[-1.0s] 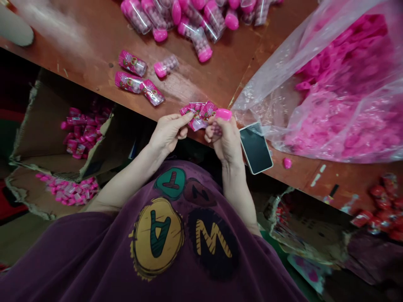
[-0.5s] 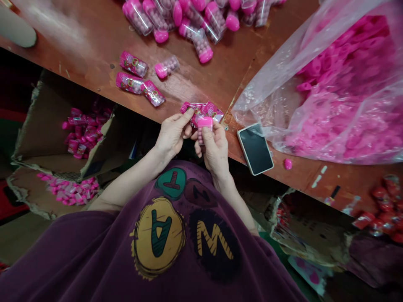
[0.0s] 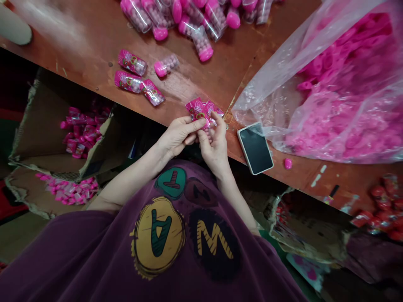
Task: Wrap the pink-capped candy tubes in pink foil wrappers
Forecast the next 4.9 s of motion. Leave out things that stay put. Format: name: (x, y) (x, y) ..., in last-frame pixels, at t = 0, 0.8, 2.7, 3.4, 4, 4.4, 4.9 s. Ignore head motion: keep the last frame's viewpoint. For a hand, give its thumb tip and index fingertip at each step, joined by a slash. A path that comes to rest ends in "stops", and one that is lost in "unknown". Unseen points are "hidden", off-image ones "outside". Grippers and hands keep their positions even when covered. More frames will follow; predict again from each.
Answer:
pink-capped candy tube: (208, 128) (200, 122) (176, 84) stops
pink-capped candy tube: (166, 65) (166, 65) hidden (235, 120) (232, 117) (226, 126) (212, 124)
pink foil wrapper: (203, 117) (192, 110) (176, 84) stops
pink foil wrapper: hidden hidden (214, 120) (213, 111) (206, 120) (199, 113) (199, 112)
left hand: (210, 115)/(201, 128) (200, 108)/(193, 125) (204, 130)/(211, 132) (216, 115)/(208, 125) (210, 114)/(202, 126) (199, 100)/(187, 115) (200, 95)/(192, 117)

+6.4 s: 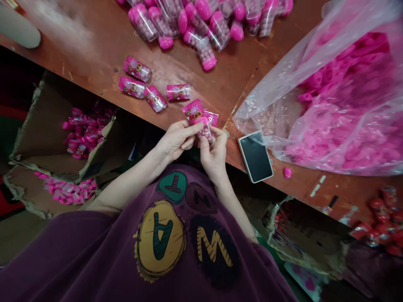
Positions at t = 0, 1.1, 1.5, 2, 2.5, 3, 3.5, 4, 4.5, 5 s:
pink-capped candy tube: (205, 130) (200, 126) (196, 124) (167, 102) (157, 108) (149, 113) stops
pink-capped candy tube: (206, 55) (206, 55) (206, 55) (206, 55) (204, 64) (209, 74) (223, 81) (236, 129) (226, 123) (223, 127)
pink foil wrapper: (196, 116) (193, 115) (193, 120) (167, 102) (157, 108) (149, 113) stops
pink foil wrapper: hidden hidden hidden hidden hidden hidden hidden (216, 124) (207, 121) (205, 120)
left hand: (209, 120)/(200, 130) (202, 119)/(193, 131) (203, 127)/(197, 140) (172, 102)/(180, 118) (165, 109)/(170, 124) (197, 136)/(202, 127) (197, 136)/(210, 127) (211, 135)/(212, 124) (205, 121)/(193, 130) (209, 120)/(197, 133)
right hand: (202, 135)/(208, 127) (192, 138)/(200, 116) (199, 131)/(200, 113) (187, 102)/(189, 93) (202, 73)/(207, 57) (207, 76)/(206, 76) (219, 89)/(221, 82) (217, 123)/(226, 126) (210, 120)/(218, 113) (206, 125)/(213, 117)

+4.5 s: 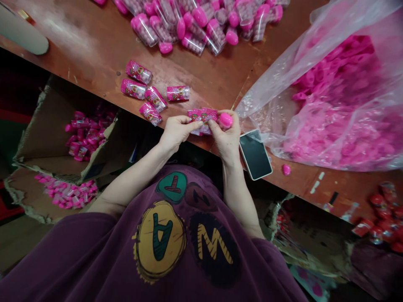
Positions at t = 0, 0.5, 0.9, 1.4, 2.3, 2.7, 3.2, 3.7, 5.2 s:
pink-capped candy tube: (224, 122) (221, 125) (230, 133) (222, 137) (212, 135) (209, 136) (215, 134) (209, 141) (207, 146)
pink foil wrapper: (207, 120) (204, 118) (209, 128) (197, 117) (199, 121) stops
left hand: (204, 120)/(193, 128) (208, 119)/(197, 131) (217, 126)/(206, 138) (199, 106)/(188, 122) (201, 112)/(194, 128) (201, 115)/(195, 129) (203, 118)/(198, 131) (200, 117)/(197, 132) (199, 117)/(195, 130)
right hand: (209, 118)/(216, 113) (205, 123)/(212, 116) (214, 127)/(221, 123) (218, 131)/(217, 130) (209, 132)/(217, 124) (207, 133)/(213, 125) (210, 133)/(219, 119) (201, 143)/(206, 129) (205, 150)/(204, 134)

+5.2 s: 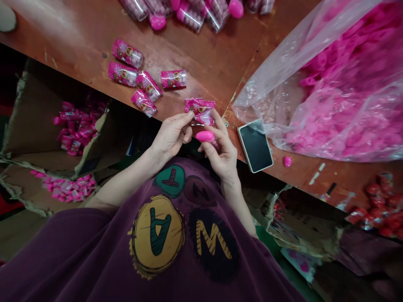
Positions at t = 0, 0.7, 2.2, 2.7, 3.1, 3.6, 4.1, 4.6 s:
pink-capped candy tube: (207, 138) (213, 130) (207, 135) (204, 129) (201, 126) (49, 96) hidden hidden
pink foil wrapper: (199, 112) (199, 112) (202, 118) (199, 114) (200, 122) (49, 96) hidden hidden
left hand: (198, 106)/(194, 121) (198, 106)/(196, 119) (215, 123)/(208, 133) (214, 118)/(204, 131) (208, 121)/(200, 135) (34, 100)/(61, 100) (204, 113)/(204, 117) (215, 104)/(200, 122)
right hand: (204, 143)/(204, 125) (210, 133)/(219, 115) (208, 132)/(208, 113) (203, 137)/(213, 117) (206, 133)/(210, 120) (213, 124)/(207, 121) (207, 121)/(205, 116) (213, 114)/(219, 99)

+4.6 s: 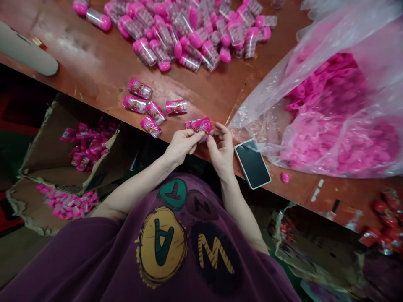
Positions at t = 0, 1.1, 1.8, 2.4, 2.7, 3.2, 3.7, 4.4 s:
pink-capped candy tube: hidden hidden (217, 138) (209, 148) (206, 148) (208, 150) (204, 145) (153, 108)
pink foil wrapper: (203, 128) (189, 119) (194, 126) (202, 131) (203, 130) (204, 138) (202, 141) (153, 108)
left hand: (210, 129)/(197, 143) (190, 111)/(184, 128) (197, 116)/(187, 130) (204, 125)/(198, 144) (211, 133)/(205, 149) (213, 142)/(206, 154) (210, 145)/(204, 157) (157, 102)/(172, 121)
right hand: (209, 137)/(213, 124) (192, 54)/(190, 52) (220, 128)/(215, 134) (208, 149)/(208, 143) (204, 151)/(209, 138) (205, 151)/(210, 137) (211, 149)/(211, 142) (202, 143)/(203, 132)

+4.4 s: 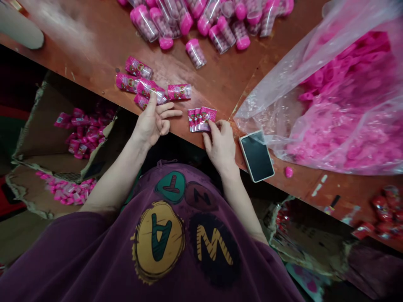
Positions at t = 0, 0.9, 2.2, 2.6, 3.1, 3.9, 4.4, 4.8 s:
pink-capped candy tube: (196, 54) (196, 54) (211, 56) (213, 123) (220, 132) (202, 152) (221, 143) (215, 142)
pink foil wrapper: hidden (209, 119) (181, 95) (195, 111) (202, 121) (202, 127) (197, 124) (200, 124)
left hand: (158, 84)/(174, 107) (213, 126)/(201, 137) (182, 96)/(176, 107) (195, 103)/(191, 116) (205, 121)/(198, 133) (204, 126)/(202, 137) (199, 120)/(193, 134) (200, 122)/(194, 138)
right hand: (205, 132)/(207, 121) (215, 129)/(222, 116) (204, 58)/(208, 52) (212, 126)/(218, 118) (214, 135)/(217, 127) (197, 156)/(197, 147) (217, 144)/(219, 141) (210, 142)/(213, 140)

